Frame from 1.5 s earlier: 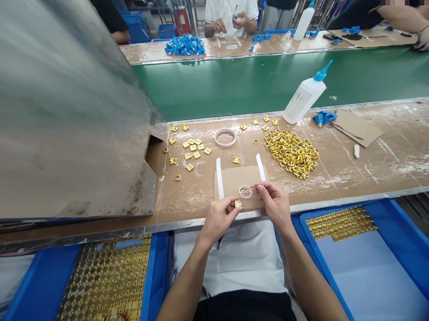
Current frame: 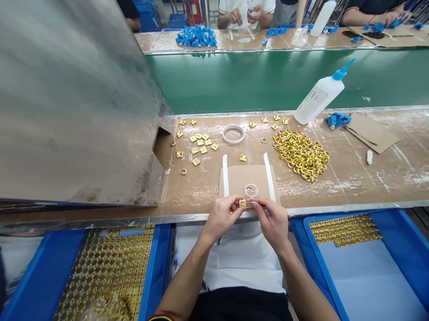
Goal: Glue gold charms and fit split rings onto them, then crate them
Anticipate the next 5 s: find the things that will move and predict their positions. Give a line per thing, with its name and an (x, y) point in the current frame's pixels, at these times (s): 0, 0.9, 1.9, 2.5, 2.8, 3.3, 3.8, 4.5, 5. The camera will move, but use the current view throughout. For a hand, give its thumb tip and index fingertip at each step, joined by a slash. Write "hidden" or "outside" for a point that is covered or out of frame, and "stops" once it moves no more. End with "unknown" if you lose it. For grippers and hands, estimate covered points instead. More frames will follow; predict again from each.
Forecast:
thin glue applicator stick: (250, 202) (249, 202) (248, 203) (249, 200) (255, 198) (255, 189) (255, 190) (257, 190) (253, 199)
left hand: (245, 207)/(248, 203) (245, 207)/(248, 203) (244, 207)/(247, 203) (244, 207)/(247, 203) (243, 206)/(244, 201) (237, 203)/(239, 197) (244, 206)/(246, 200) stops
right hand: (253, 201)/(246, 204) (252, 202)/(246, 204) (252, 202)/(246, 204) (252, 201)/(246, 203) (261, 196)/(256, 197) (259, 189)/(253, 192) (259, 190)/(252, 192) (264, 189)/(259, 191) (261, 199)/(256, 199)

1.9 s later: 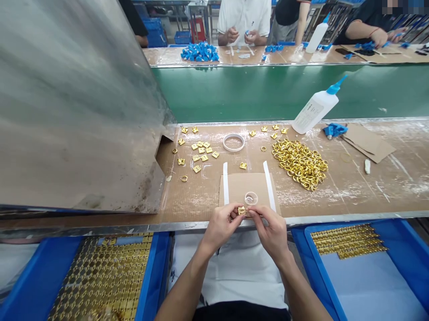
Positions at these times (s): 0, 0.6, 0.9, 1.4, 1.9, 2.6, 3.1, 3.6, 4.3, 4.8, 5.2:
thin glue applicator stick: (249, 210) (249, 207) (255, 205) (255, 196) (255, 198) (258, 198) (254, 207) stops
left hand: (244, 214)/(247, 210) (244, 215)/(247, 210) (243, 214)/(245, 208) (238, 211)/(239, 205) (244, 214)/(246, 208) (244, 211)/(246, 205) stops
right hand: (252, 209)/(246, 212) (252, 208)/(246, 210) (262, 204)/(257, 205) (259, 197)/(253, 199) (259, 197)/(253, 199) (264, 197)/(259, 198) (262, 207)/(256, 207) (257, 209)/(251, 208) stops

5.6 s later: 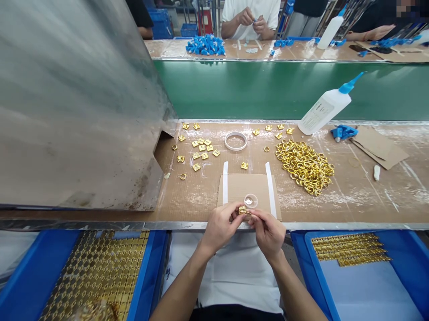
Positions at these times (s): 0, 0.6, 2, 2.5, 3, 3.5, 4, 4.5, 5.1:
thin glue applicator stick: (251, 213) (251, 214) (250, 215) (250, 216) (258, 202) (254, 201) (258, 203) (251, 213) (251, 213)
right hand: (255, 215)/(247, 213) (256, 214)/(247, 212) (256, 216)/(246, 212) (255, 216)/(246, 214) (266, 204)/(259, 203) (260, 202)/(251, 201) (267, 205)/(259, 203) (257, 214)/(249, 212) (256, 214)/(247, 212)

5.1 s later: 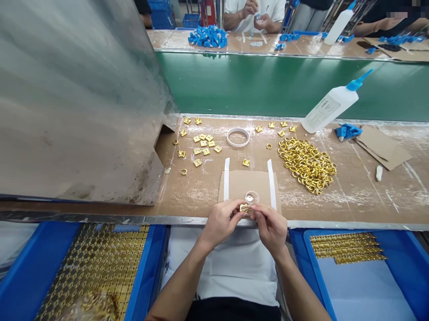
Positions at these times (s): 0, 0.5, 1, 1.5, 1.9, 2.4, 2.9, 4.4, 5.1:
thin glue applicator stick: (252, 210) (252, 210) (252, 211) (253, 210) (253, 210) (255, 197) (259, 198) (253, 210) (253, 210)
right hand: (257, 211)/(248, 209) (258, 211)/(249, 209) (258, 211)/(250, 210) (259, 211)/(250, 210) (260, 211)/(251, 211) (261, 199)/(253, 197) (267, 199)/(259, 198) (259, 211)/(250, 209) (258, 212)/(250, 209)

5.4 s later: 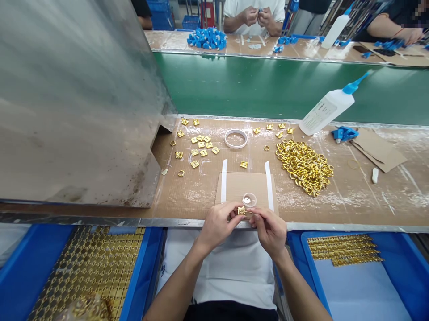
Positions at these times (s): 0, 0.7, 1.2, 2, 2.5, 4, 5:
square gold charm: (241, 210) (241, 211) (242, 211) (241, 211) (241, 210) (240, 210) (182, 281)
left hand: (242, 214)/(245, 209) (242, 213)/(244, 209) (241, 214)/(245, 210) (242, 214)/(245, 209) (242, 213)/(245, 209) (241, 215)/(245, 209) (192, 296)/(189, 270)
right hand: (256, 214)/(247, 211) (256, 215)/(248, 212) (256, 215)/(247, 212) (256, 215)/(247, 211) (256, 215)/(246, 211) (256, 215)/(248, 212) (169, 310)/(191, 295)

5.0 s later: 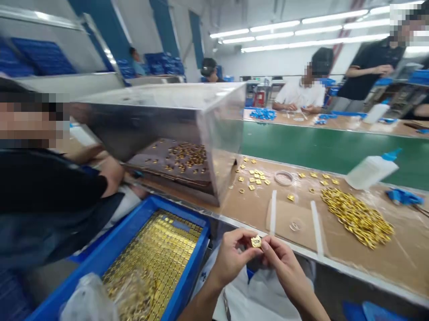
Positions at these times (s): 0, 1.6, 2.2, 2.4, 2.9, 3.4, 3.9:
square gold charm: (256, 242) (153, 239) (186, 233) (198, 248) (207, 257) (207, 242) (217, 227)
small gold ring: hidden hidden (203, 228) (213, 238) (225, 243) (218, 236) (227, 223)
left hand: (265, 249)/(259, 239) (147, 239)/(156, 232) (183, 238)/(189, 228) (196, 254)/(203, 240) (205, 263)/(211, 247) (206, 244)/(210, 233) (216, 227)/(220, 221)
right hand: (260, 240)/(260, 255) (158, 172)/(159, 170) (199, 227)/(201, 225) (211, 239)/(212, 234) (222, 244)/(220, 241) (217, 233)/(218, 233) (227, 220)/(225, 219)

